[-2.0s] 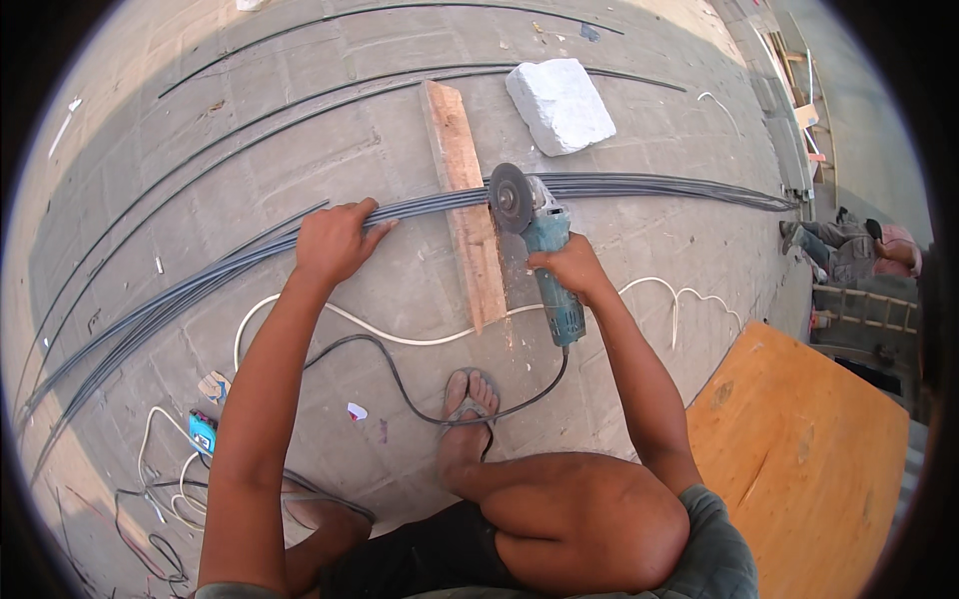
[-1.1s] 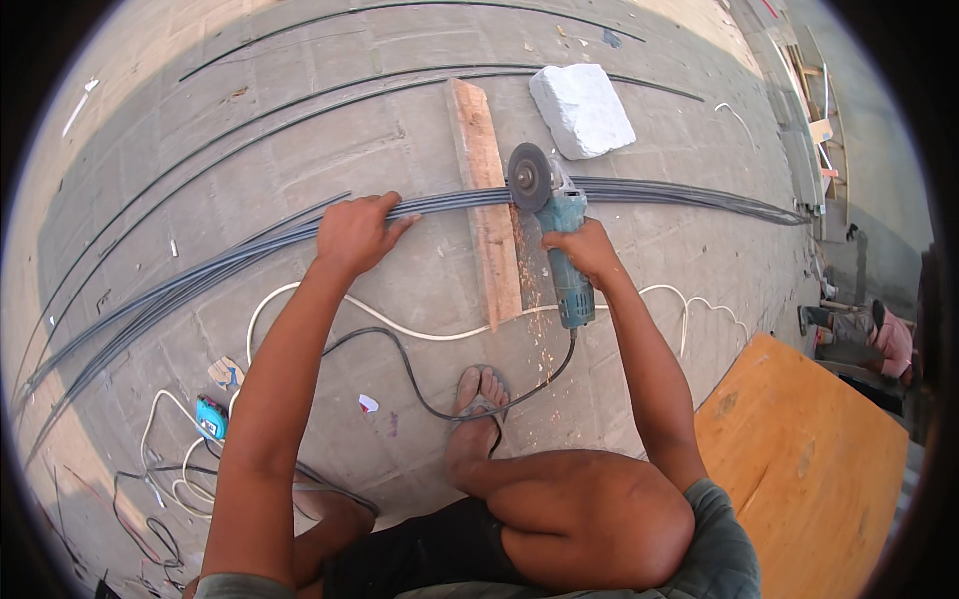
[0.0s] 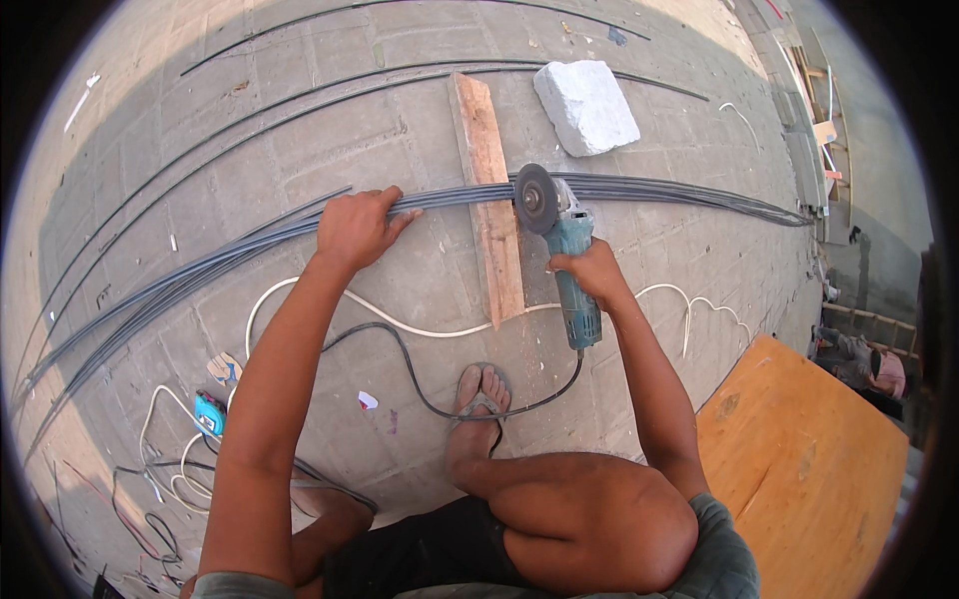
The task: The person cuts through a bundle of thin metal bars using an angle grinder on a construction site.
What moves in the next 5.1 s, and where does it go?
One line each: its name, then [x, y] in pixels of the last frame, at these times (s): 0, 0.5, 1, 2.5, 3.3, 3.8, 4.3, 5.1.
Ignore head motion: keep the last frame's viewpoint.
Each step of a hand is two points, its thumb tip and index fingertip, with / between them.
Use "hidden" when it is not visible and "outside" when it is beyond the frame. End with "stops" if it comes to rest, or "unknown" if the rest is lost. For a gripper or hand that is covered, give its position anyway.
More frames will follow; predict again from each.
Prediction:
teal angle grinder: [569, 237] [567, 239] [568, 240] [565, 217] [568, 239] [566, 218] [569, 231] [564, 218]
right hand: [553, 264]/[560, 257] [553, 267]/[560, 260] [551, 269]/[561, 260] [549, 243]/[555, 238] [551, 266]/[559, 258] [550, 244]/[556, 238] [552, 259]/[559, 250] [548, 244]/[554, 238]

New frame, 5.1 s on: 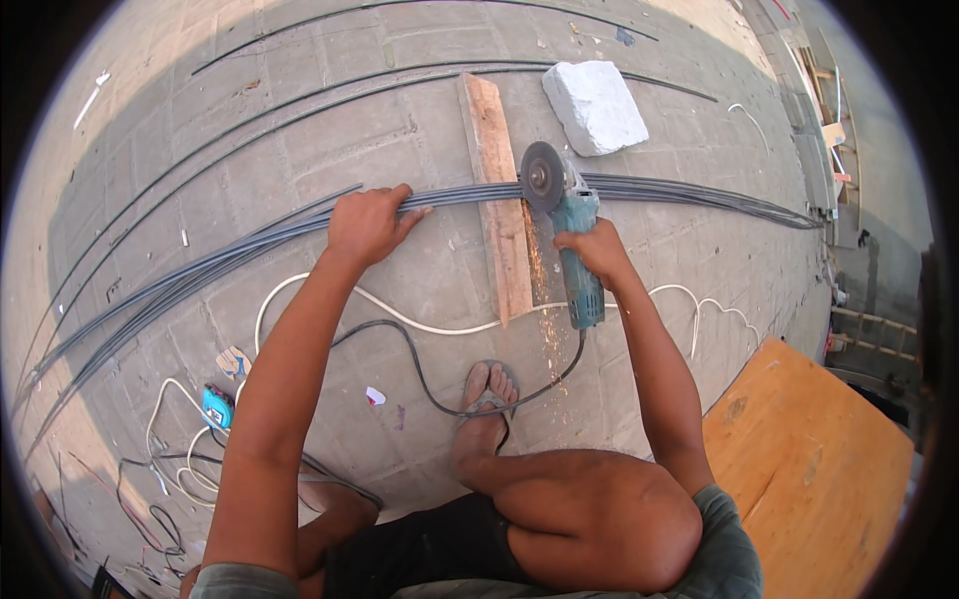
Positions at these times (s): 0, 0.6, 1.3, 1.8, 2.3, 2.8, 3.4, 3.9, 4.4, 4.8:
teal angle grinder: [574, 217] [573, 210] [578, 232] [578, 236] [577, 232] [577, 228] [575, 218] [576, 222] [578, 238] [578, 232]
right hand: [558, 243]/[564, 238] [556, 234]/[564, 233] [562, 260]/[569, 253] [561, 262]/[570, 255] unknown

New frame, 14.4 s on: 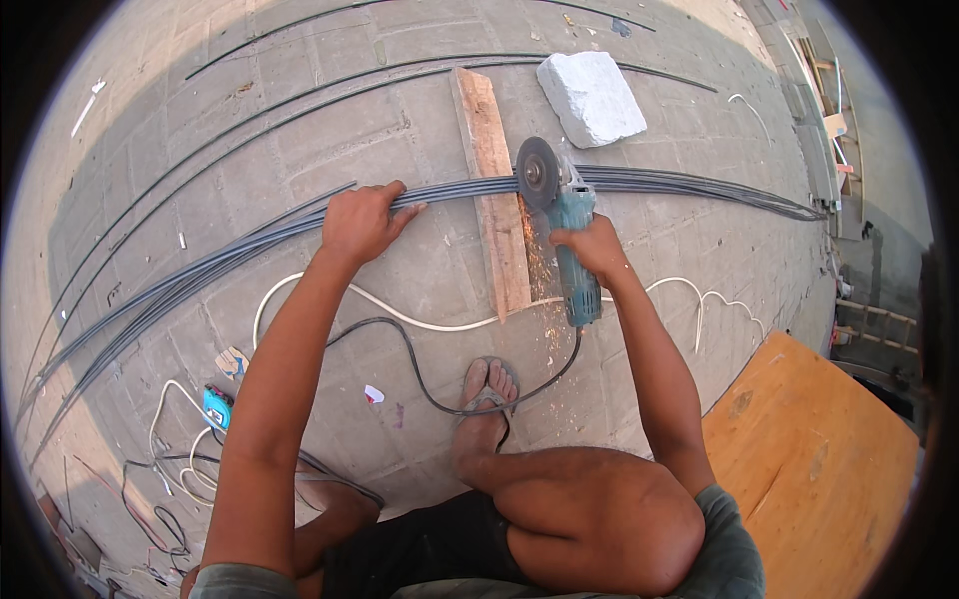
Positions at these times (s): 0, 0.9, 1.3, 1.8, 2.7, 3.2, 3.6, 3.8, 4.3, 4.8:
right hand: [554, 240]/[561, 232] [557, 251]/[564, 244] [557, 255]/[565, 248] [558, 258]/[568, 251] [557, 257]/[565, 250] [556, 256]/[565, 249] [557, 255]/[564, 247] [556, 253]/[564, 245] [555, 250]/[562, 243] [554, 241]/[561, 236]

